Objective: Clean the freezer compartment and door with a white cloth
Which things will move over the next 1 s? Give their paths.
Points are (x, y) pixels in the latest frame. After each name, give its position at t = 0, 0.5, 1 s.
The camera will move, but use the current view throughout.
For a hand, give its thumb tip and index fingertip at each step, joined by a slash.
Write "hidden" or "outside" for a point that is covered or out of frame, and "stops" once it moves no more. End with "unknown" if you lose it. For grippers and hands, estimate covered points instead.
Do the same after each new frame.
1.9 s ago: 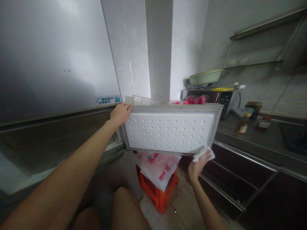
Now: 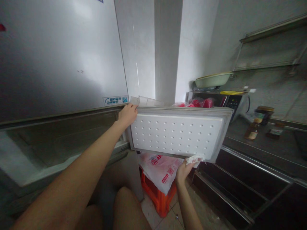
white cloth: (194, 160) (204, 159) (165, 154)
right hand: (185, 159)/(198, 158) (194, 160)/(209, 159) (158, 155)/(168, 152)

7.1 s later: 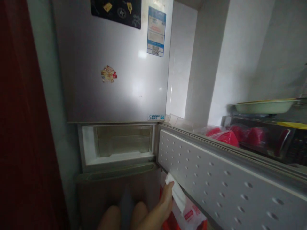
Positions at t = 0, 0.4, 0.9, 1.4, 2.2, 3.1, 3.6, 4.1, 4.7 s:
white cloth: (177, 192) hidden hidden hidden (68, 165) (72, 134) (77, 157) (71, 140) (76, 170)
silver freezer door with white lining: (204, 174) (188, 177) (158, 183) (97, 194) (123, 150) stops

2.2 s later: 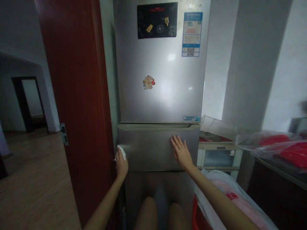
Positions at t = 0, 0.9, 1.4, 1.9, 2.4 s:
white cloth: (121, 153) (122, 130) (125, 148) (122, 135) (124, 158)
left hand: (125, 155)/(119, 148) (127, 136)/(123, 125) (131, 151)/(126, 141) (128, 136)/(123, 127) (128, 163)/(126, 151)
right hand: (176, 150)/(171, 139) (174, 157)/(172, 147) (176, 166)/(171, 158) (176, 168)/(172, 161) (174, 174)/(170, 169)

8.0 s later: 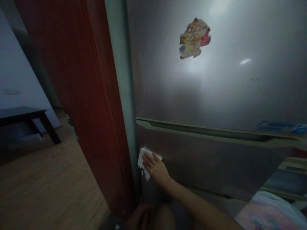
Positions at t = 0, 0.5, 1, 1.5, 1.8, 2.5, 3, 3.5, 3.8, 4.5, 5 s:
white cloth: (148, 162) (154, 157) (152, 160) (157, 160) (159, 139) (165, 161) (166, 144) (178, 159) (173, 171) (180, 173) (181, 177)
right hand: (146, 168)/(143, 163) (152, 162)/(149, 157) (151, 166)/(147, 160) (155, 165)/(152, 160) (158, 145)/(152, 138) (163, 168)/(159, 163) (171, 147)/(164, 145) (180, 158)/(178, 158) (179, 174)/(173, 173) (185, 186)/(177, 181) (186, 184)/(182, 179)

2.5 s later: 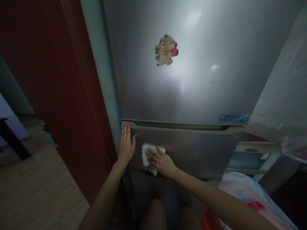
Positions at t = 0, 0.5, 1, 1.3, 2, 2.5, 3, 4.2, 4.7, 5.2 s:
white cloth: (152, 157) (151, 140) (161, 152) (158, 164) (165, 165) (166, 168) (172, 142) (163, 141) (163, 181) (168, 140)
left hand: (134, 136)/(128, 123) (134, 136)/(128, 123) (133, 153)/(135, 147) (158, 175)/(158, 174) (163, 176)/(165, 178) (170, 182)/(172, 179) (143, 159)/(148, 152) (138, 134)/(145, 126) stops
right hand: (151, 164)/(147, 160) (155, 143)/(149, 142) (163, 151)/(161, 151) (163, 165)/(158, 166) (169, 175)/(163, 173) (169, 173)/(167, 170) (174, 152)/(168, 141) (165, 145)/(155, 140) (159, 185)/(156, 182) (167, 145)/(160, 140)

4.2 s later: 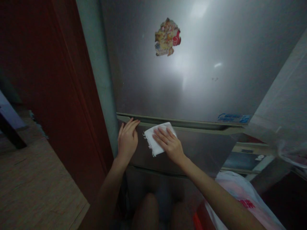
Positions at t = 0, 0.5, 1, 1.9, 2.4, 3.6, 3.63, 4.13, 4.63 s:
white cloth: (159, 138) (157, 178) (165, 138) (170, 145) (170, 176) (228, 146) (233, 146) (221, 163) (215, 168)
left hand: (134, 130)/(141, 122) (134, 130)/(141, 123) (134, 129)/(141, 122) (136, 128)/(140, 122) (136, 129)/(141, 123) (139, 128)/(141, 123) stops
right hand: (160, 143)/(151, 137) (153, 181)/(150, 179) (163, 143)/(156, 137) (170, 150)/(163, 144) (170, 179)/(164, 173) (227, 151)/(223, 140) (230, 151)/(227, 139) (220, 172)/(222, 159) unknown

